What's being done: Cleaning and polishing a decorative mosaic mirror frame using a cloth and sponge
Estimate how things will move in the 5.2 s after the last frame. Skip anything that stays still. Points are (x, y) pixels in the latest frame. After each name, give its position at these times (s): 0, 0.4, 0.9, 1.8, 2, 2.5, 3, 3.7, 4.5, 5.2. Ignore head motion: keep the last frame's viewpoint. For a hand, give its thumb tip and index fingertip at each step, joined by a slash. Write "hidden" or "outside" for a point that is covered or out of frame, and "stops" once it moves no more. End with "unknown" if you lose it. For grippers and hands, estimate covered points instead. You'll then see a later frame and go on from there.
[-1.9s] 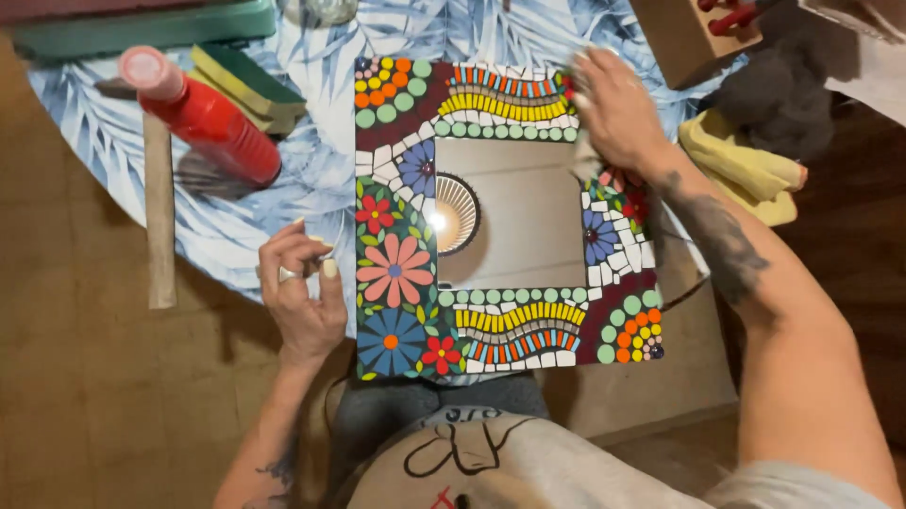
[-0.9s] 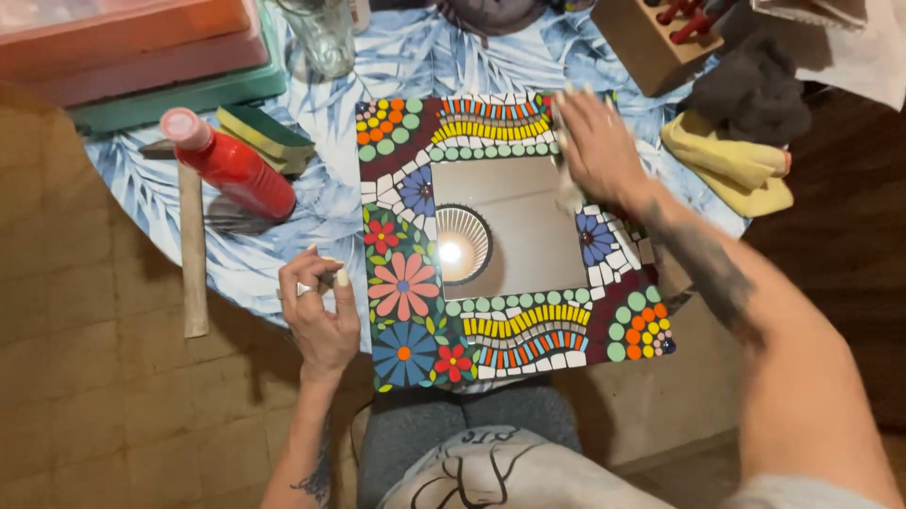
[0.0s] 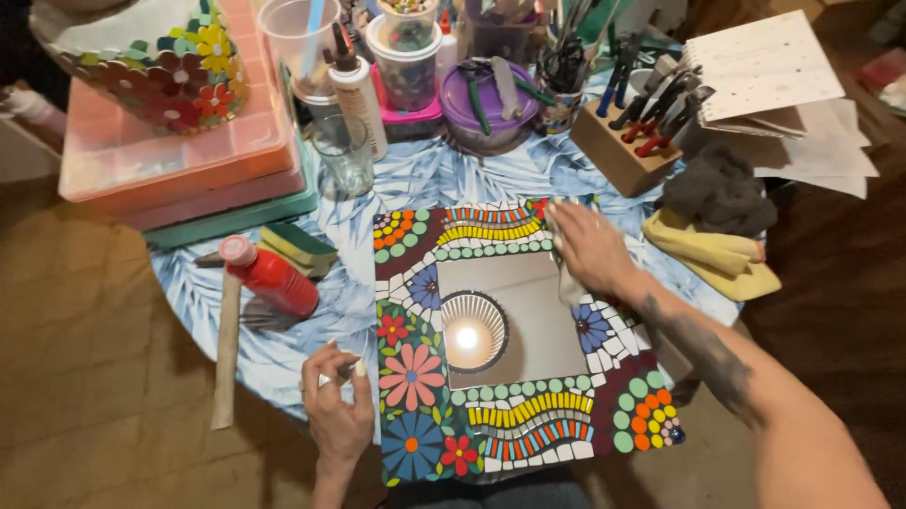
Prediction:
small off-white cloth: (569, 276) (577, 306) (592, 305) (616, 420) (542, 437) (484, 401) (480, 389) (472, 313) (465, 300) (605, 425)
left hand: (353, 367)/(354, 359) (358, 366)/(354, 363) (354, 364)/(351, 360) (359, 368)/(353, 363) (354, 370)/(349, 363) (350, 370)/(347, 363) (348, 370)/(344, 363) (340, 372)/(337, 365) (345, 367)/(344, 360) (366, 363)/(362, 360)
right hand: (554, 237)/(547, 206) (560, 267)/(551, 235) (572, 273)/(560, 240) (594, 386)/(580, 343) (519, 413)/(491, 380) (460, 355)/(440, 330) (446, 341)/(426, 332) (450, 275)/(437, 267) (452, 266)/(445, 260) (598, 390)/(585, 375)

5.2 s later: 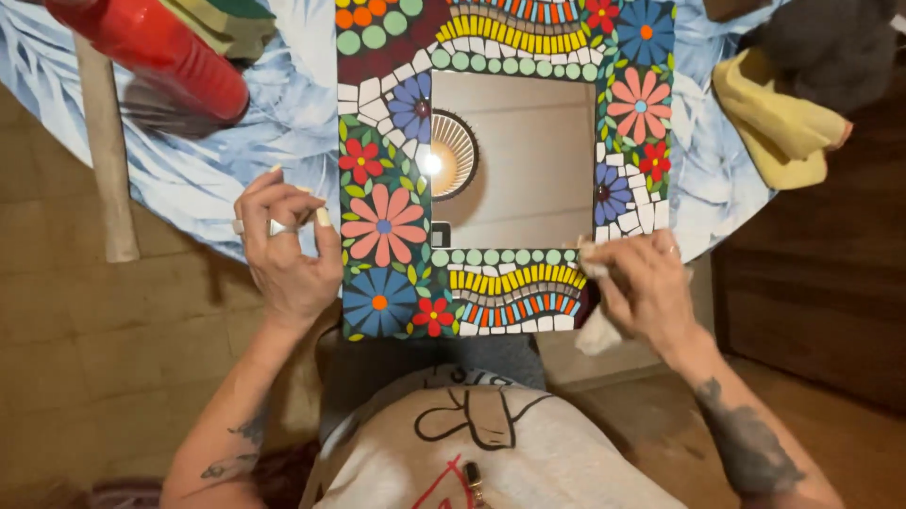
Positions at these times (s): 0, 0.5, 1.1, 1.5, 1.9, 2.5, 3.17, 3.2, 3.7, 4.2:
small off-white cloth: (599, 311) (428, 277) (604, 252) (455, 272) (575, 297) (628, 305) (460, 320) (487, 317) (490, 333) hidden
left hand: (323, 211)/(318, 207) (396, 288)/(388, 234) (611, 273)/(612, 259) (447, 295)/(470, 279) (545, 315)/(577, 314) (606, 315)/(629, 313) (447, 332)/(466, 318) (475, 330)/(501, 321) (487, 364)/(504, 349) unknown
right hand: (600, 273)/(593, 256) (562, 430)/(479, 308) (747, 276)/(686, 252) (751, 275)/(698, 252) (755, 277)/(702, 250) (755, 280)/(697, 254) (757, 292)/(697, 262) (757, 292)/(698, 261) (761, 284)/(717, 264) (751, 285)/(697, 259)

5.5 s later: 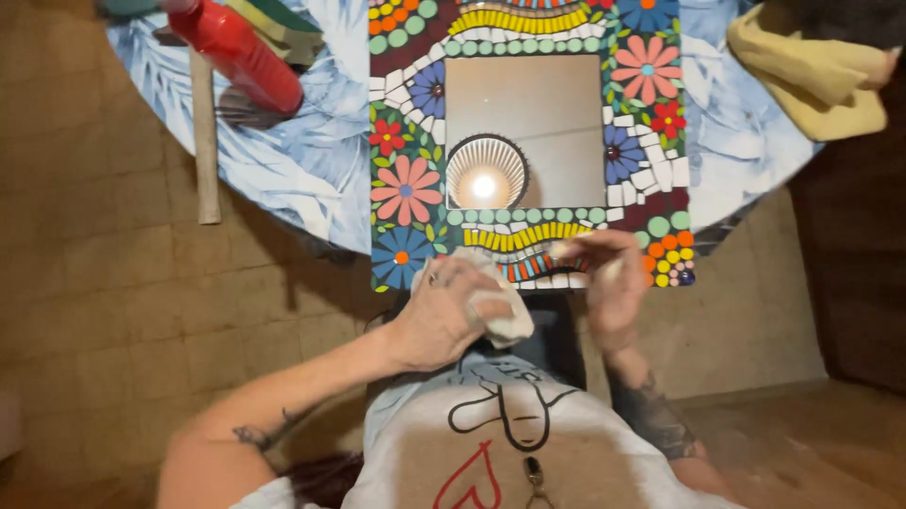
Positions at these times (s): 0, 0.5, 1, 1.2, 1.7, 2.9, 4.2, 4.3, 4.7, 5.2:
small off-white cloth: (495, 300) (523, 266) (617, 257) (626, 184) outside (351, 25) (506, 67) (442, 209) (605, 41) (610, 141)
left hand: (486, 318)/(516, 311) (478, 352)/(531, 236) (483, 306)/(513, 211) (409, 197)/(405, 135) (374, 181)/(386, 142) (374, 170)/(387, 142) (308, 203)/(318, 148) (312, 196)/(324, 146) (316, 190)/(335, 149) (321, 191)/(343, 150)
right hand: (616, 272)/(583, 237) (511, 298)/(553, 259) (621, 278)/(634, 245) (611, 193)/(631, 184) outside (352, 56)/(354, 7) (499, 104)/(505, 94) (458, 191)/(459, 177) (599, 54)/(612, 42) (599, 138)/(611, 122)

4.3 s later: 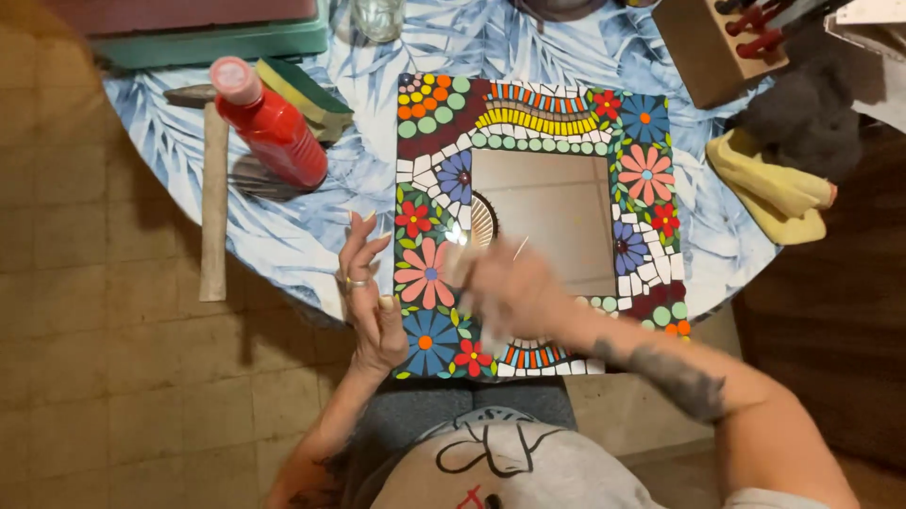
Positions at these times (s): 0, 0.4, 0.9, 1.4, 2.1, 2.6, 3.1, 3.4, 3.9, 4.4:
small off-white cloth: (474, 290) (622, 146) (629, 236) (513, 336) (586, 349) (453, 320) (460, 180) (560, 275) (532, 308) (524, 310)
left hand: (391, 301)/(389, 240) (396, 296)/(399, 243) (400, 295)/(405, 244) (386, 293)/(404, 246) (383, 297)/(406, 254) (370, 293)/(396, 252) (367, 275)/(386, 249) (389, 274)/(399, 258) (378, 287)/(390, 267) (377, 290)/(392, 269)
right hand: (490, 274)/(493, 261) (615, 156)/(629, 148) (619, 232)/(630, 220) (516, 332)/(513, 327) (658, 333)/(675, 328) (447, 352)/(448, 333) (439, 150)/(452, 149) (591, 266)/(565, 256) (529, 320)/(533, 306) (521, 318)/(527, 305)

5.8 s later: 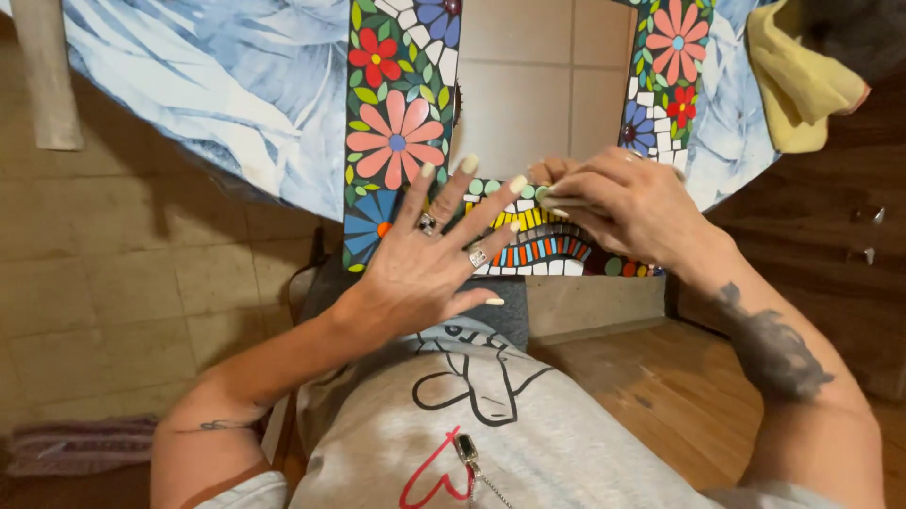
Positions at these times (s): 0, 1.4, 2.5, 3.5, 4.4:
small off-white cloth: (569, 202) (625, 153) (660, 220) (545, 195) (538, 188)
left hand: (491, 303)/(516, 228) (489, 286)/(473, 181) (489, 276)/(476, 175) (482, 280)/(471, 177) (477, 277)/(460, 177)
right hand: (555, 210)/(555, 194) (529, 202)/(524, 197) (644, 226)/(648, 209) (516, 210)/(515, 194) (511, 206)/(492, 175)

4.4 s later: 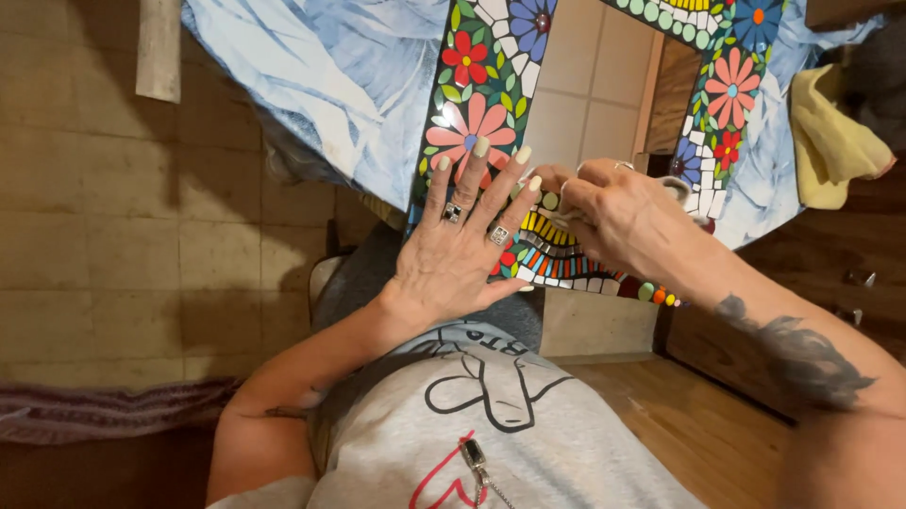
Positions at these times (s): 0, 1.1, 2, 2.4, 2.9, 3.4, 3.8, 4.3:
small off-white cloth: (602, 205) (605, 245) (628, 205) (610, 199) (628, 202) (495, 203) (452, 94) outside
left hand: (531, 282)/(538, 183) (444, 244)/(409, 169) (467, 250)/(455, 193) (470, 250)/(459, 197) (463, 248)/(466, 197) (404, 206)/(381, 152) (345, 188)/(310, 128) (361, 174)/(330, 117)
right hand: (571, 219)/(558, 187) (573, 237)/(570, 211) (594, 223)/(583, 213) (580, 219)/(568, 199) (594, 213)/(583, 197) (453, 225)/(480, 212) (484, 125)/(480, 119) outside

